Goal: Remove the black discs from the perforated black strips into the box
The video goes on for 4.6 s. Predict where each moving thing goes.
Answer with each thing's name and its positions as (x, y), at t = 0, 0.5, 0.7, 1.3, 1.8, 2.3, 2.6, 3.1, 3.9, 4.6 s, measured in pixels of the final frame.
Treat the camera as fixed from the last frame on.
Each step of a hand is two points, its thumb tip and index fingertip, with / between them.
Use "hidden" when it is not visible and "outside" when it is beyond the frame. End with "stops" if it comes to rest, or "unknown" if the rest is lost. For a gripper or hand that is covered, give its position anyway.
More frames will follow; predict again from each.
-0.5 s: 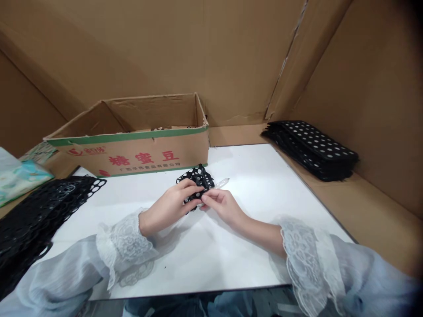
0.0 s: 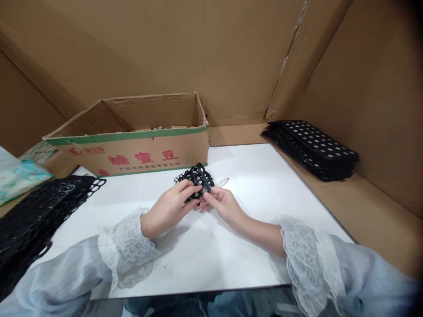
black perforated strip: (196, 181) (196, 184) (196, 184) (195, 190) (197, 184) (197, 185) (196, 186) (195, 192) (196, 183) (199, 188)
left hand: (199, 200)/(203, 188) (196, 199)/(200, 190) (201, 201)/(202, 200) (173, 166)/(175, 168) (194, 198)/(201, 193) (197, 204)/(203, 195) (201, 203)/(204, 196) (120, 122)/(126, 114) (197, 204)/(198, 201) (192, 198)/(195, 201)
right hand: (203, 193)/(201, 198) (204, 192)/(199, 199) (204, 194)/(202, 204) (207, 194)/(212, 207) (204, 194)/(202, 198) (200, 201)/(203, 200) (201, 204)/(209, 202) (203, 205)/(211, 200) (198, 200)/(201, 203) (198, 204)/(207, 203)

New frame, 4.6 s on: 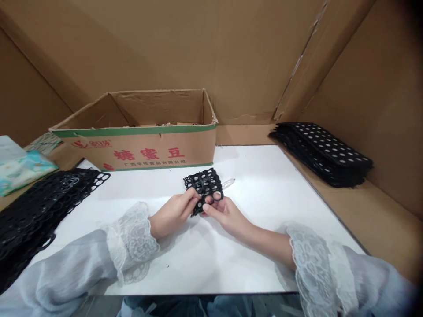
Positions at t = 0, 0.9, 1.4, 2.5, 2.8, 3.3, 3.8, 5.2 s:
black perforated strip: (204, 188) (207, 185) (206, 184) (208, 183) (206, 182) (206, 184) (205, 186) (151, 165)
left hand: (196, 198)/(199, 201) (202, 203)/(206, 200) (200, 204)/(204, 198) (200, 206)/(205, 201) (201, 204)/(203, 198) (198, 197)/(203, 196) (123, 93)/(125, 95) (122, 200)/(121, 213)
right hand: (203, 205)/(211, 204) (204, 202)/(210, 205) (202, 204)/(208, 201) (205, 197)/(212, 197) (203, 204)/(212, 196) (203, 209)/(212, 200) (207, 206)/(213, 195) (195, 110)/(193, 76)

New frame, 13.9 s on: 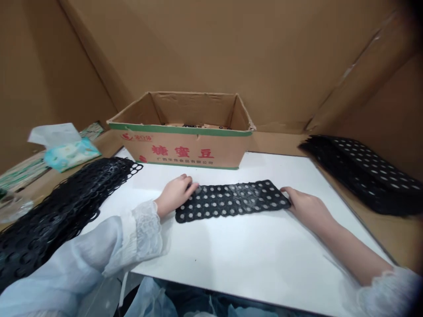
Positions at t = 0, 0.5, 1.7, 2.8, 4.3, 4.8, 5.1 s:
black perforated strip with discs: (233, 200) (225, 203) (249, 218) (245, 219) (240, 211) stops
white pen-shaped tool: hidden (273, 183) hidden (219, 203) (221, 197) (223, 194) (218, 199)
left hand: (199, 184)/(193, 188) (196, 185)/(188, 194) (214, 198)/(208, 197) (208, 197)/(201, 201) (208, 193)/(200, 197) (206, 188)/(198, 197) (206, 189)/(206, 198)
right hand: (284, 201)/(281, 193) (266, 185)/(276, 185) (403, 238)/(365, 253) (219, 191)/(220, 201) (226, 184)/(222, 198) (230, 180)/(223, 196) (220, 185)/(218, 203)

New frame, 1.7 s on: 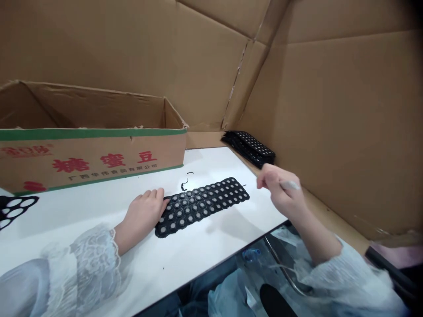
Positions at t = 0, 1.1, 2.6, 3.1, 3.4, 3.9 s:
black perforated strip with discs: (202, 203) (198, 205) (192, 199) stops
white pen-shaped tool: (288, 185) (172, 196) (173, 190) (174, 186) (170, 193) (168, 194)
left hand: (166, 199)/(160, 201) (160, 201)/(153, 207) (158, 196)/(151, 204) (155, 191)/(148, 204) (155, 192)/(158, 202) (155, 191)/(155, 202)
right hand: (267, 172)/(260, 189) (170, 190)/(173, 199) (174, 180)/(174, 195) (178, 175)/(175, 193) (169, 183)/(172, 202) (170, 185)/(173, 203)

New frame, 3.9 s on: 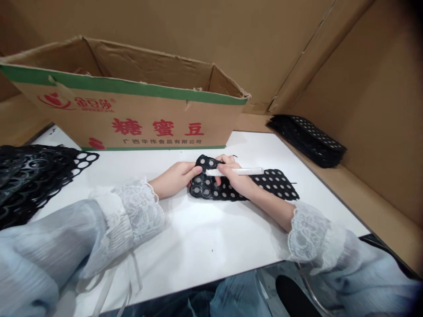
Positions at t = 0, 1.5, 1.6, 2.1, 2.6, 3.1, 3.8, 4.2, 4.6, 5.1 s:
white pen-shaped tool: (235, 172) (224, 176) (223, 174) (235, 170) (228, 171) (218, 168) (223, 171) (219, 176) (239, 154) (236, 159)
left hand: (203, 168)/(199, 180) (201, 171)/(195, 180) (200, 168)/(194, 179) (201, 163)/(194, 176) (200, 167)/(192, 179) (197, 171)/(191, 180) (197, 171)/(186, 181) (198, 175)/(190, 180) (190, 168)/(189, 174) (188, 165)/(192, 162)
right hand: (218, 164)/(219, 185) (206, 165)/(208, 177) (207, 162)/(207, 174) (221, 160)/(219, 176) (213, 162)/(211, 179) (206, 162)/(208, 175) (209, 168)/(209, 178) (203, 167)/(206, 181) (226, 144)/(221, 160) (225, 147)/(221, 167)

